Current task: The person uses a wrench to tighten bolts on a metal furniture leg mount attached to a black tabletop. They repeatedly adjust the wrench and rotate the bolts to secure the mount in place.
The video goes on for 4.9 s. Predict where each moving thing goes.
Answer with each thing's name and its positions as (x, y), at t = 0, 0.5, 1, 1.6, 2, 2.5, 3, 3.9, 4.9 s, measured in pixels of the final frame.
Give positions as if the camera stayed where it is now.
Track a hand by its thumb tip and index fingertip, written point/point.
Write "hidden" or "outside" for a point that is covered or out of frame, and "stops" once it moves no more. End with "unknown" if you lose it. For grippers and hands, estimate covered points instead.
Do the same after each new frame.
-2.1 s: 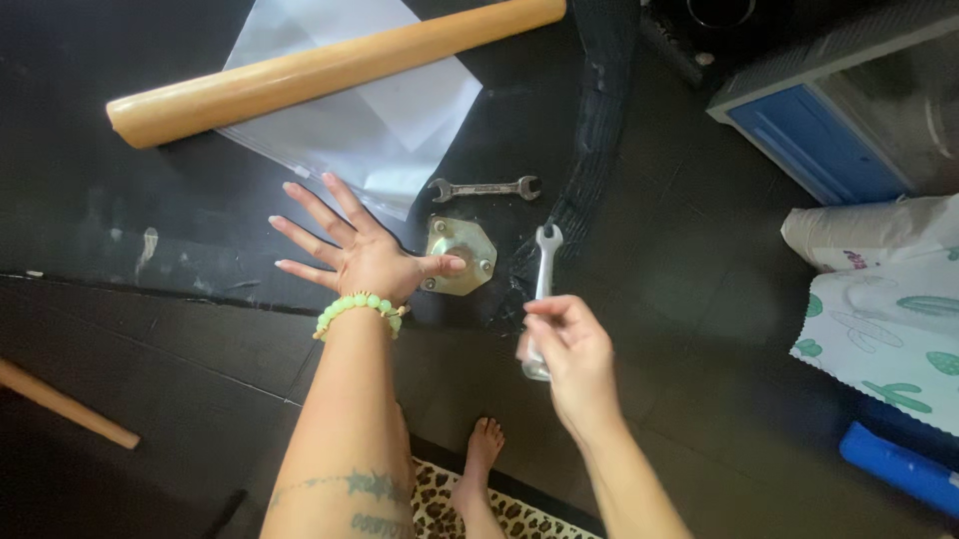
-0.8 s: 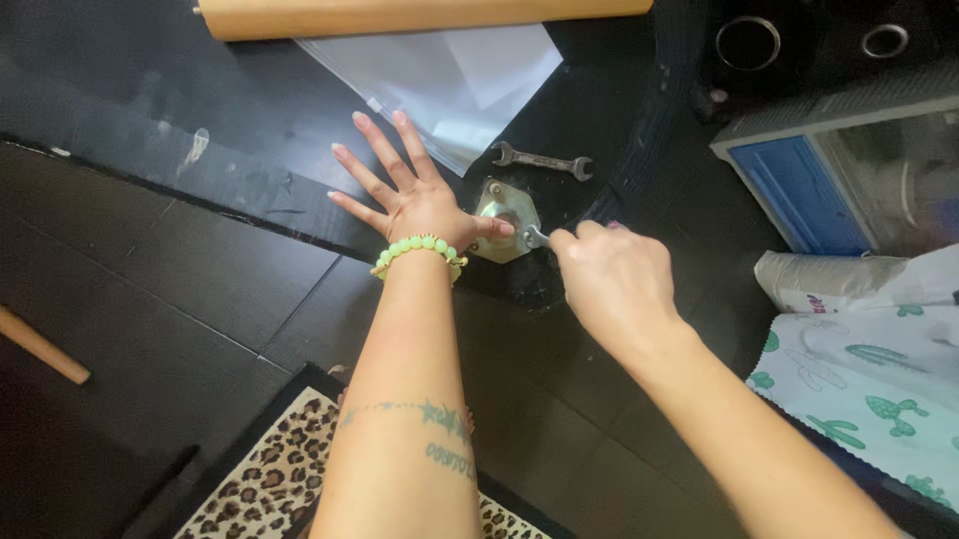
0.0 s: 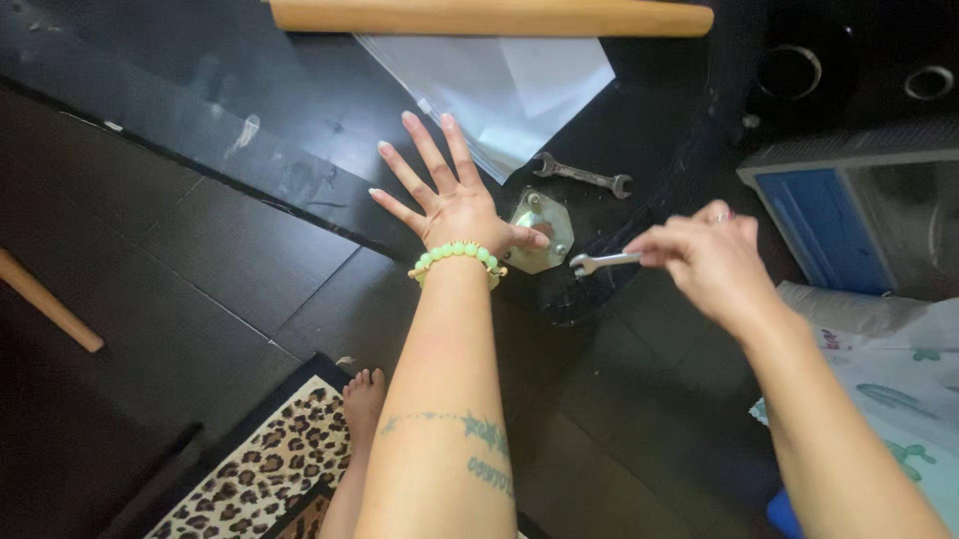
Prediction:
bright silver combination wrench: (638, 256) (606, 211) (618, 223) (614, 253) (579, 299) (602, 231) (601, 215) stops
dark steel double open-end wrench: (583, 175) (583, 175) (583, 175) (583, 175) (583, 175) (583, 175) (610, 165) (605, 247) (599, 227)
right hand: (654, 260)/(630, 254) (629, 206)/(606, 215) (630, 220)/(611, 227) (623, 253)/(612, 252) (576, 300)/(579, 288) (601, 230)/(606, 221) (606, 172)/(615, 163) (600, 243)/(598, 246) (613, 232)/(590, 236)

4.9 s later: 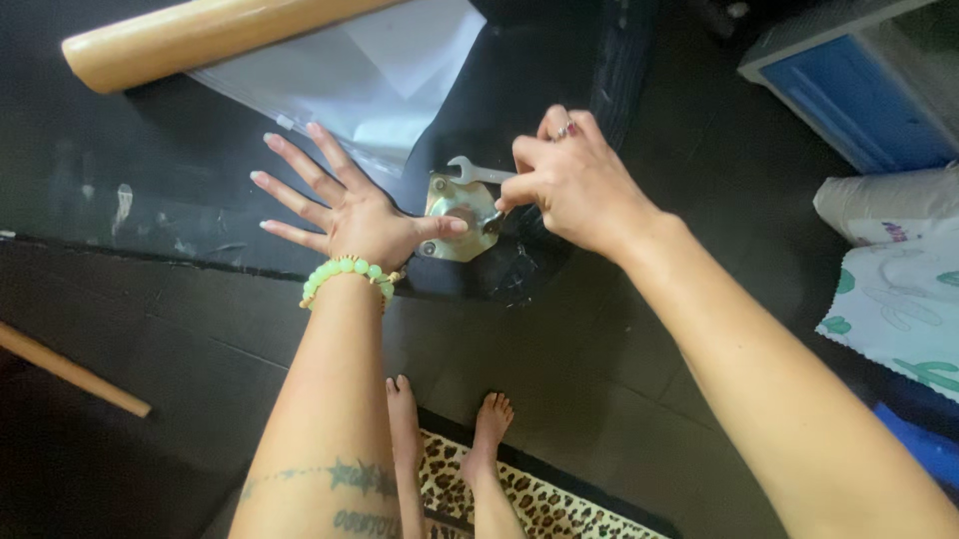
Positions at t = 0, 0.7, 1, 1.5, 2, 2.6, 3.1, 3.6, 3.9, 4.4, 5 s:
dark steel double open-end wrench: (517, 195) (535, 226) (512, 265) (523, 191) (516, 197) (532, 231) (531, 254) (529, 247) (525, 250) (525, 249) (523, 261)
right hand: (530, 196)/(505, 208) (533, 225)/(529, 226) (506, 268)/(505, 253) (532, 189)/(509, 204) (504, 198)/(515, 213) (522, 226)/(517, 226) (524, 264)/(504, 234) (545, 260)/(515, 230) (535, 260)/(506, 233) (529, 268)/(504, 235) (506, 256)/(499, 235)

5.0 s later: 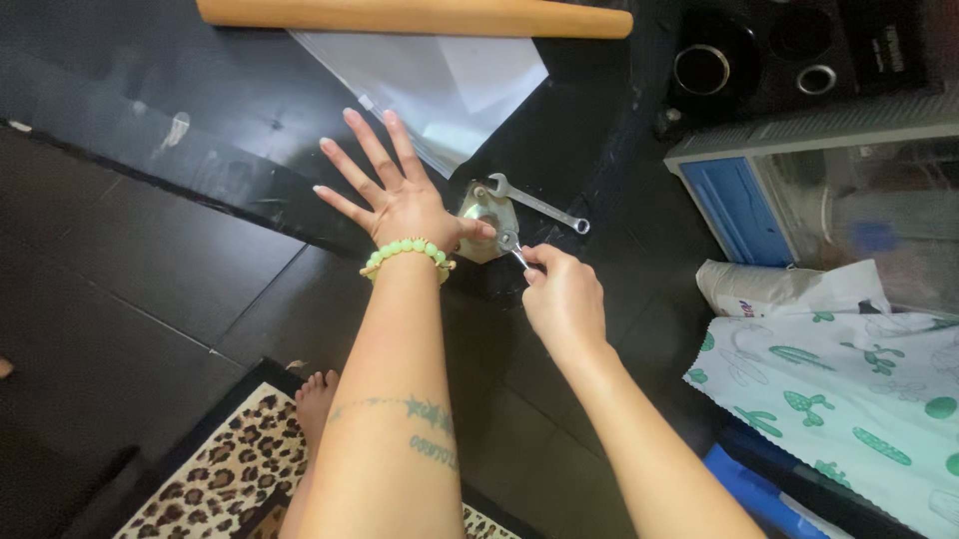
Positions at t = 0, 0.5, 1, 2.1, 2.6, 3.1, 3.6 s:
dark steel double open-end wrench: (535, 277) (546, 275) (551, 270) (552, 255) (537, 267) (544, 262) (551, 256)
right hand: (528, 268)/(522, 250) (541, 275)/(530, 254) (544, 276)/(533, 256) (549, 258)/(530, 243) (534, 276)/(522, 246) (546, 266)/(527, 247) (547, 277)/(532, 247)

